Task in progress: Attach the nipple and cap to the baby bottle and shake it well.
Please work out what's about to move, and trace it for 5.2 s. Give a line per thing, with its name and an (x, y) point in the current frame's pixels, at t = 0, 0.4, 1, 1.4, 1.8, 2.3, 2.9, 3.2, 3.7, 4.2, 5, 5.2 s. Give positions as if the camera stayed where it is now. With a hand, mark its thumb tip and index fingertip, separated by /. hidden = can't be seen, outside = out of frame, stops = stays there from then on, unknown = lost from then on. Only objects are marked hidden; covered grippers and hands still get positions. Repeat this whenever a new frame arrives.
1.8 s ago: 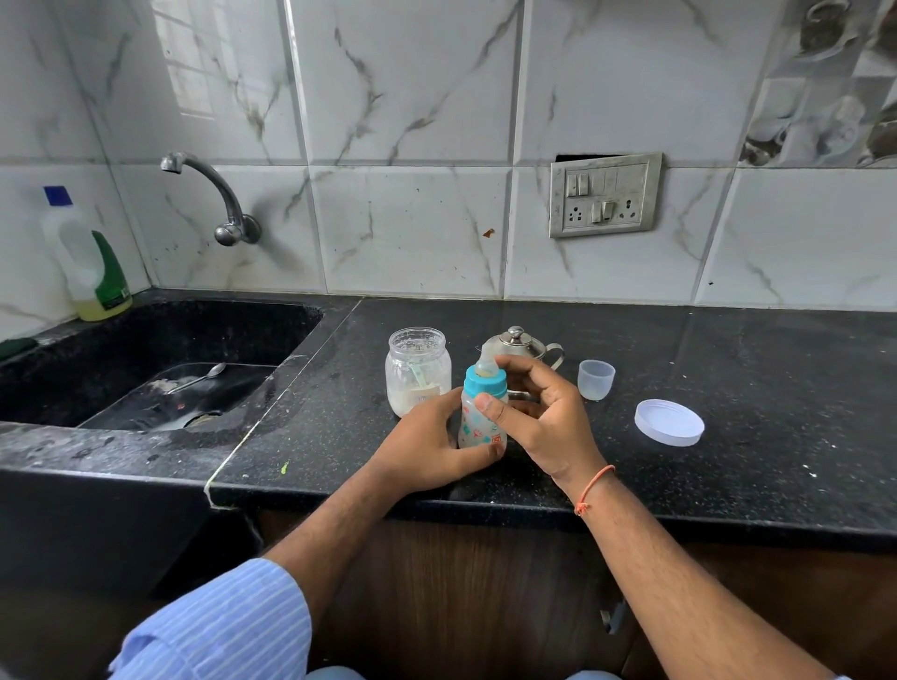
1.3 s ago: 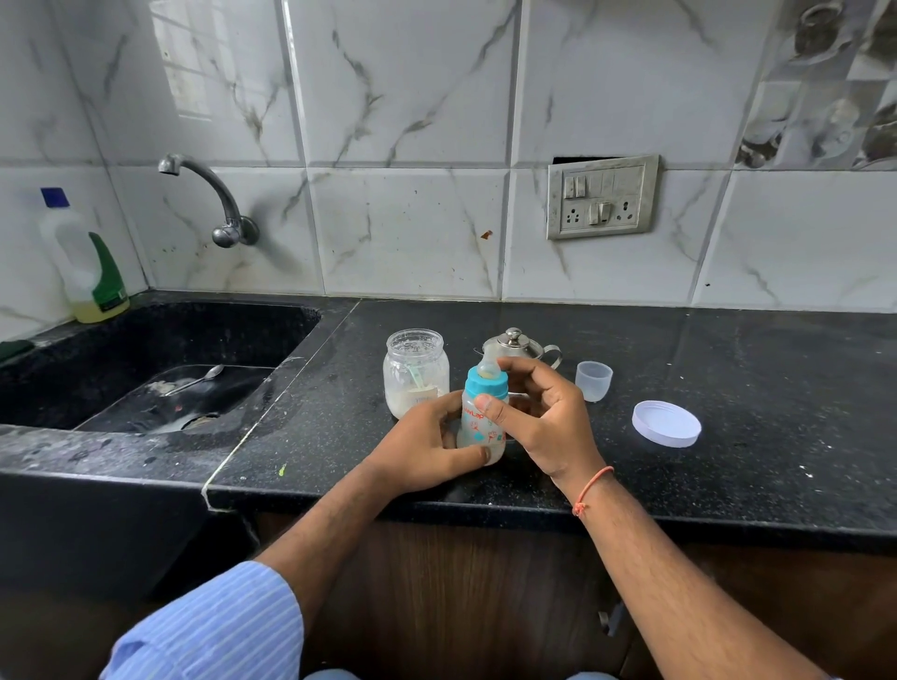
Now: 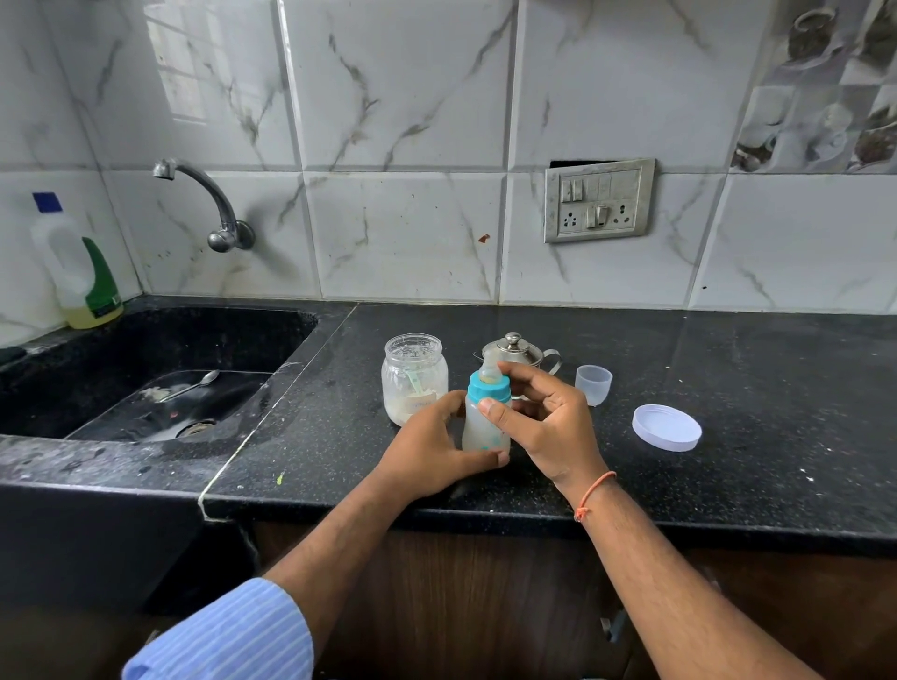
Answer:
right hand: (484, 402)/(497, 363) (485, 401)/(497, 364) (486, 402)/(496, 365) (485, 404)/(494, 367) (484, 406)/(494, 369) (479, 397)/(469, 377) (471, 393)/(466, 381) (468, 394)/(467, 382) (471, 394)/(472, 380) (461, 391)/(473, 374) (565, 387)/(597, 356) (564, 397)/(587, 355)

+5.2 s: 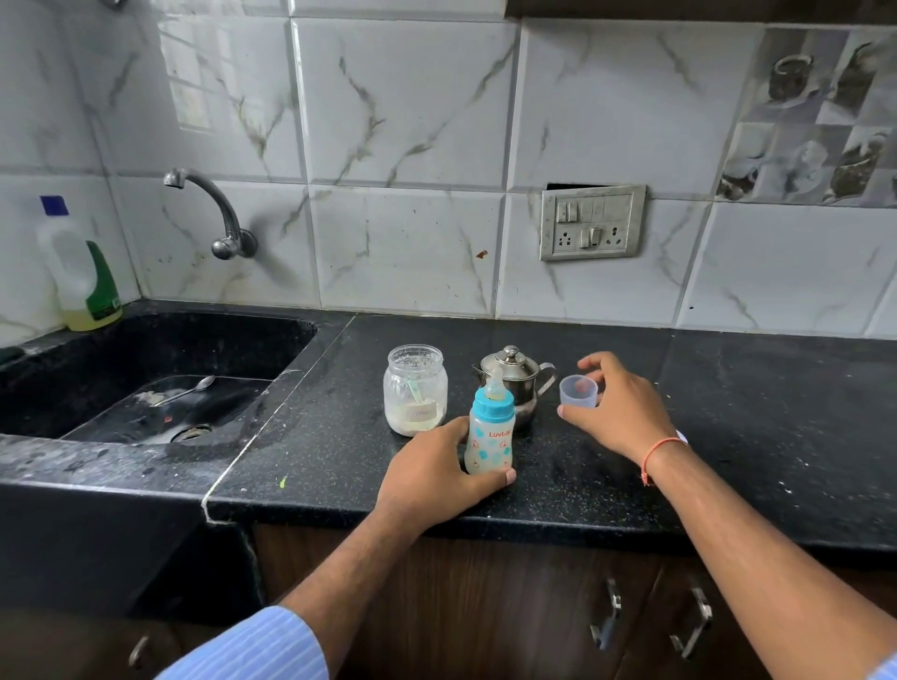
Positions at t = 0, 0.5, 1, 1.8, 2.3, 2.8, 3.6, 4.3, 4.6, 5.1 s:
printed baby bottle: (491, 440) (489, 440) (489, 441) (488, 443) (496, 437) (552, 415) (516, 434) (554, 413) (530, 433) (537, 424)
nipple with teal screw ring: (493, 400) (492, 399) (493, 404) (492, 407) (505, 404) (589, 397) (546, 399) (594, 396) (561, 397) (575, 395)
clear plastic bottle cap: (577, 394) (520, 374) (494, 382) (495, 387) (508, 386) (606, 391) (557, 387) (610, 390) (573, 387) (589, 387)
left hand: (512, 470)/(482, 425) (512, 471)/(484, 424) (512, 468)/(484, 423) (513, 468)/(487, 434) (502, 470)/(494, 437) (514, 479)/(489, 422) (522, 488)/(490, 419) stops
right hand: (558, 408)/(581, 369) (514, 409)/(510, 359) (498, 405)/(480, 359) (493, 402)/(486, 358) (470, 433)/(504, 356) (537, 401)/(602, 368) (517, 396)/(566, 371) (556, 381)/(601, 376) (535, 392)/(580, 375) (548, 387)/(589, 376)

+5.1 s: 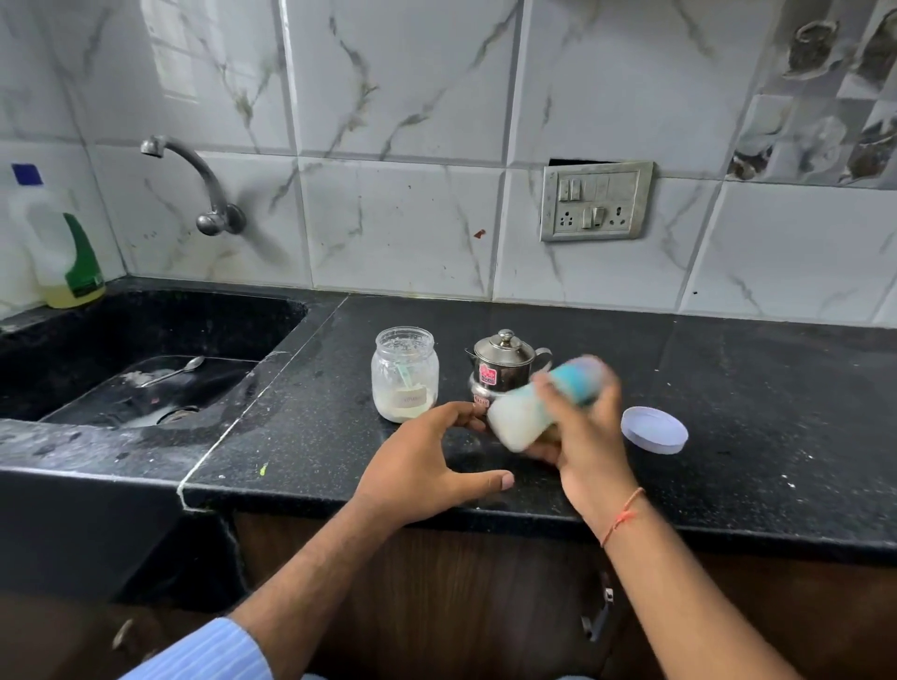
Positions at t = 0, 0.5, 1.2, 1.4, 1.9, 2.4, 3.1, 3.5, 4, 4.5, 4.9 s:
printed baby bottle: (531, 412) (570, 396) (570, 392) (529, 411) (520, 423) (541, 406) (575, 391) (515, 418) (490, 409) (532, 407) (589, 385)
nipple with teal screw ring: (572, 383) (617, 389) (619, 392) (567, 383) (552, 387) (582, 385) (625, 391) (550, 383) (526, 373) (560, 369) (637, 389)
clear plastic bottle cap: (587, 374) (637, 389) (638, 393) (583, 373) (564, 374) (598, 378) (644, 392) (563, 371) (541, 360) (571, 357) (656, 392)
left hand: (511, 477)/(481, 409) (498, 453)/(479, 407) (459, 393)/(476, 418) (465, 412)/(467, 449) (449, 416)/(470, 409) (489, 448)/(477, 415) (507, 471)/(480, 407) (508, 475)/(484, 422) (469, 433)/(476, 449) (492, 443)/(481, 403) (505, 463)/(478, 400)
right hand: (544, 374)/(588, 363) (578, 365)/(620, 371) (581, 363)/(620, 373) (534, 375)/(581, 360) (526, 382)/(568, 362) (552, 369)/(591, 367) (574, 359)/(618, 366) (510, 377)/(552, 348) (504, 413)/(541, 342) (530, 393)/(581, 344) (576, 371)/(631, 368)

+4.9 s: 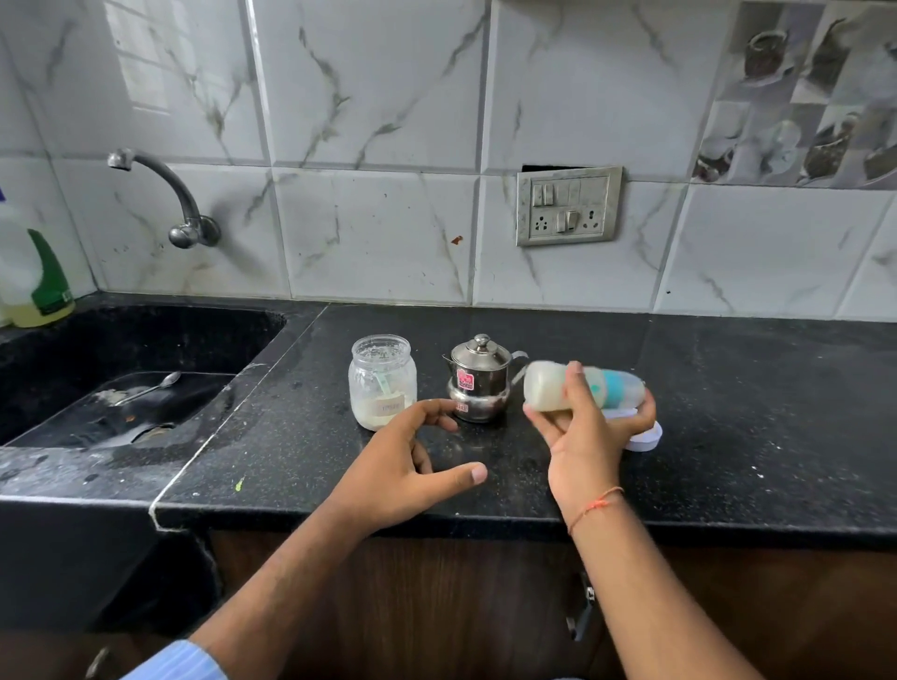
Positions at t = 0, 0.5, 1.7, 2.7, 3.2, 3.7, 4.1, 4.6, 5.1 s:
printed baby bottle: (563, 387) (542, 391) (546, 392) (550, 388) (538, 389) (479, 417) (463, 405) (481, 415) (483, 409)
nipple with teal screw ring: (610, 388) (588, 385) (594, 386) (596, 390) (586, 382) (512, 384) (497, 371) (515, 378) (521, 378)
clear plastic bottle cap: (628, 391) (607, 384) (613, 385) (614, 393) (605, 380) (527, 371) (511, 358) (528, 367) (537, 368)
left hand: (481, 467)/(456, 406) (486, 478)/(457, 408) (487, 487)/(459, 410) (485, 482)/(456, 411) (489, 484)/(459, 411) (476, 460)/(449, 423) (450, 431)/(455, 430) (483, 467)/(455, 413) (489, 479)/(451, 405)
right hand: (550, 373)/(604, 369) (530, 373)/(585, 365) (539, 374)/(594, 367) (543, 369)/(590, 372) (527, 374)/(582, 364) (476, 391)/(527, 363) (477, 417)/(520, 349) (487, 402)/(530, 356) (494, 387)/(539, 360)

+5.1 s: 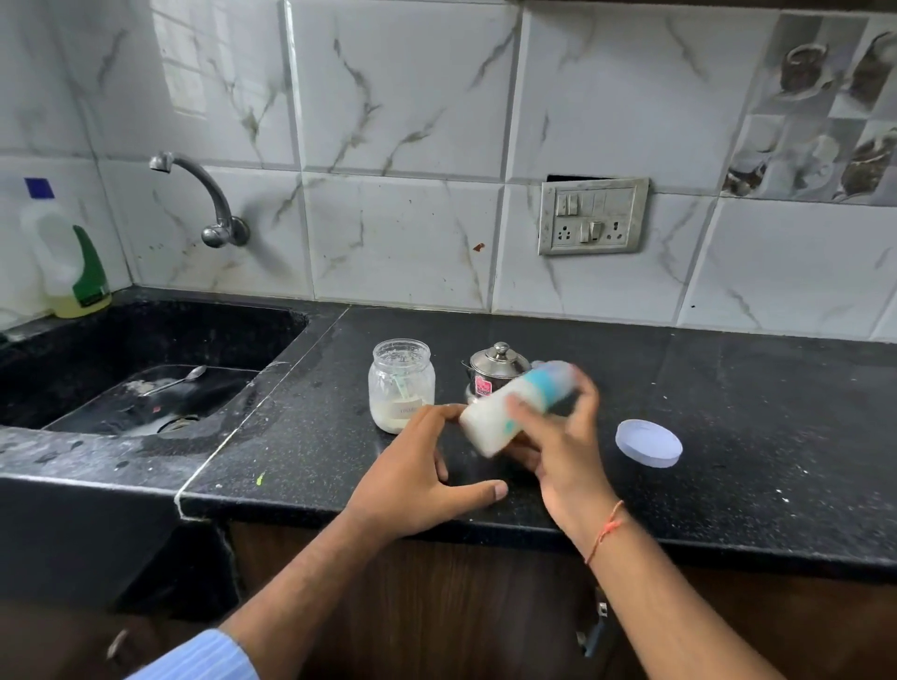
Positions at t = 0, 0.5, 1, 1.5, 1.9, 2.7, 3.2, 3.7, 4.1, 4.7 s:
printed baby bottle: (500, 416) (532, 403) (548, 395) (573, 393) (504, 419) (511, 411) (492, 429) (489, 436) (559, 398) (479, 438)
nipple with teal screw ring: (540, 387) (577, 389) (598, 393) (622, 403) (543, 390) (555, 388) (528, 397) (520, 404) (609, 403) (514, 404)
clear plastic bottle cap: (556, 379) (593, 387) (615, 395) (639, 409) (561, 380) (574, 382) (545, 386) (535, 391) (626, 407) (527, 394)
left hand: (504, 487)/(469, 411) (500, 483)/(467, 410) (499, 483)/(468, 413) (498, 479)/(468, 410) (496, 480)/(467, 410) (499, 481)/(470, 409) (498, 483)/(473, 412) (500, 483)/(469, 410) (500, 483)/(471, 410) (496, 471)/(467, 430)
right hand: (512, 396)/(558, 370) (548, 380)/(587, 376) (557, 379)/(600, 377) (571, 378)/(619, 383) (519, 392)/(567, 370) (527, 387)/(572, 373) (516, 388)/(555, 374) (517, 391)/(554, 375) (570, 379)/(603, 383) (493, 405)/(521, 380)

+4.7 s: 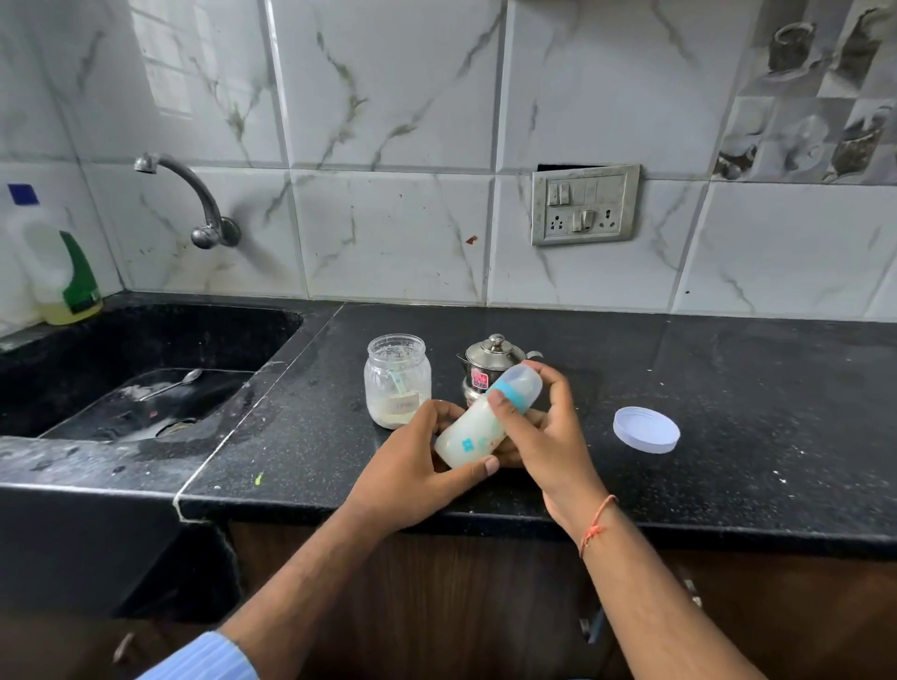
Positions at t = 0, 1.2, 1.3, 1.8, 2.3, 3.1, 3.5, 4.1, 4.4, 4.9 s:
printed baby bottle: (476, 430) (483, 410) (481, 413) (522, 393) (551, 380) (573, 386) (488, 422) (554, 385) (528, 396) (496, 425)
nipple with teal screw ring: (510, 395) (523, 384) (521, 382) (561, 371) (599, 375) (620, 391) (517, 385) (601, 387) (575, 383) (532, 392)
clear plastic bottle cap: (523, 384) (539, 376) (536, 373) (574, 364) (617, 374) (637, 396) (529, 371) (619, 390) (595, 383) (548, 381)
left hand: (494, 462)/(464, 423) (480, 429)/(470, 419) (475, 417)/(475, 436) (461, 410)/(470, 432) (506, 474)/(467, 393) (499, 470)/(473, 409) (492, 470)/(468, 414) (496, 470)/(464, 401) (496, 473)/(465, 403) (494, 471)/(470, 410)
right hand: (489, 396)/(517, 370) (503, 391)/(532, 351) (499, 400)/(535, 349) (524, 386)/(572, 351) (537, 379)/(598, 359) (564, 372)/(615, 371) (503, 390)/(549, 362) (550, 370)/(598, 371) (538, 375)/(585, 369) (508, 392)/(554, 372)

